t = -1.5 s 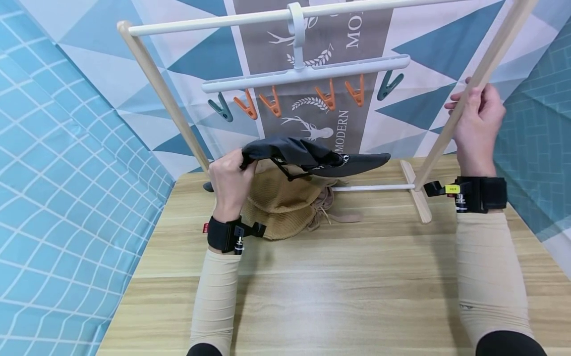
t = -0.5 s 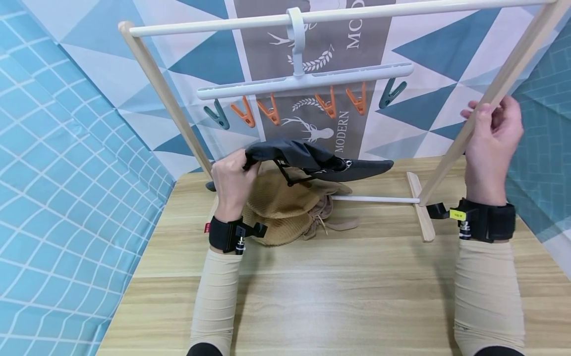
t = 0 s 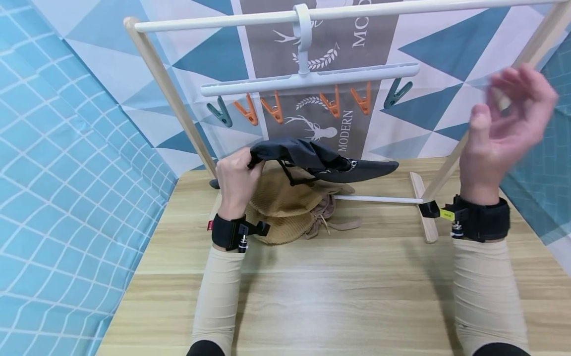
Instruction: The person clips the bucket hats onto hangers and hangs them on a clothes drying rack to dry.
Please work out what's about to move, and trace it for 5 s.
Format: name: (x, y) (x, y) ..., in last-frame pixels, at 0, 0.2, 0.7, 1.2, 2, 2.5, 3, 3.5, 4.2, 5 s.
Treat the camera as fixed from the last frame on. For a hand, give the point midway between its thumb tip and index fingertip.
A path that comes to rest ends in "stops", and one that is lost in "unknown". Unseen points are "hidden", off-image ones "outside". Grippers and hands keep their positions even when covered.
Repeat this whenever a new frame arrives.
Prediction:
pale blue clip hanger: (306, 79) (306, 79) (306, 79) (306, 79) (336, 79) (345, 79) (344, 78) (346, 78) stops
dark gray bucket hat: (310, 159) (309, 161) (312, 162) (312, 162) (314, 161) (315, 161) (315, 161) (317, 162) (318, 163) (338, 166)
left hand: (251, 162) (253, 162) (257, 162) (257, 162) (260, 163) (262, 162) (261, 164) (264, 165) (264, 165) (283, 166)
right hand: (494, 83) (452, 78) (420, 60) (402, 65) (438, 69) (450, 73) (447, 89) (435, 115) (415, 137) (377, 167)

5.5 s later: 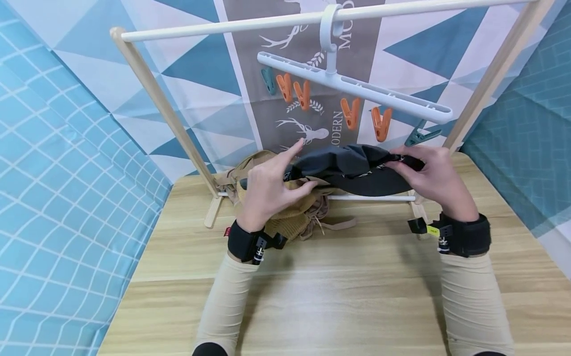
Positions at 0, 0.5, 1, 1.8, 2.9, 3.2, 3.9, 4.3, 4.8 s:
dark gray bucket hat: (350, 168) (373, 173) (381, 183) (385, 200) (381, 203) (379, 205) (370, 211) (367, 213) (374, 211)
left hand: (305, 161) (340, 160) (346, 163) (346, 165) (344, 166) (344, 167) (342, 170) (339, 170) (338, 162)
right hand: (385, 160) (409, 162) (419, 167) (461, 111) (412, 133) (401, 144) (388, 137) (386, 139) (385, 141)

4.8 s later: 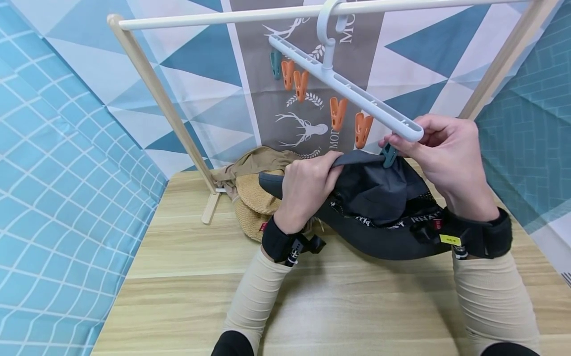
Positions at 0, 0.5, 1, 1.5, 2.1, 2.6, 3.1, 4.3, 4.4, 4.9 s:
pale blue clip hanger: (327, 76) (313, 77) (309, 77) (309, 77) (309, 77) (307, 76) (307, 77) (315, 79) (314, 78) (309, 78)
left hand: (340, 157) (336, 157) (332, 159) (350, 165) (357, 165) (354, 167) (353, 169) (351, 166) stops
right hand: (389, 135) (393, 142) (388, 173) (380, 167) (372, 168) (372, 149) (372, 141) stops

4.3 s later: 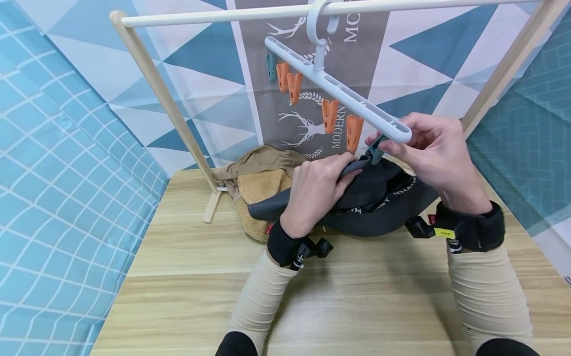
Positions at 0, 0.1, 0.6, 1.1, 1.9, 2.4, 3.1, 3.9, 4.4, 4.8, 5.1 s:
pale blue clip hanger: (319, 77) (319, 77) (314, 77) (309, 76) (309, 74) (309, 74) (302, 73) (288, 73) (290, 73) (281, 76) (277, 76)
dark gray bucket hat: (373, 198) (373, 197) (371, 199) (372, 197) (365, 196) (365, 195) (367, 194) (364, 195) (366, 193) (367, 176) (364, 170)
left hand: (355, 166) (356, 165) (355, 164) (354, 164) (320, 183) (312, 202) (318, 219) (324, 231) (328, 225) (338, 207) (342, 199)
right hand: (375, 139) (374, 141) (375, 143) (374, 141) (382, 138) (382, 138) (377, 135) (362, 135) (369, 125) (375, 97) (374, 85)

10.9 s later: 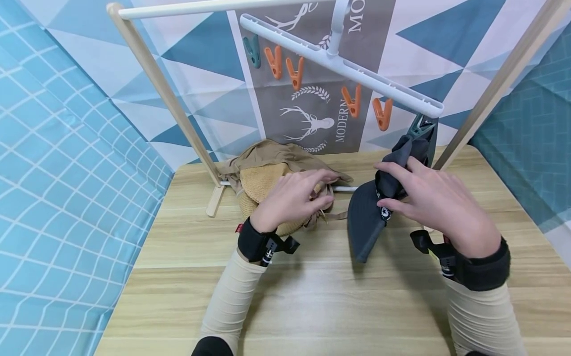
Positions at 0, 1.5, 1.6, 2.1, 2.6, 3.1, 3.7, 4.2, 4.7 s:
dark gray bucket hat: (384, 196) (386, 179) stops
khaki bucket hat: (280, 155) (280, 155) (280, 155) (290, 158) (290, 157) (289, 157) (289, 155) stops
left hand: (330, 187) (245, 152) (245, 155) (247, 163) (247, 163) (247, 166) (248, 161) stops
right hand: (375, 185) (390, 163) stops

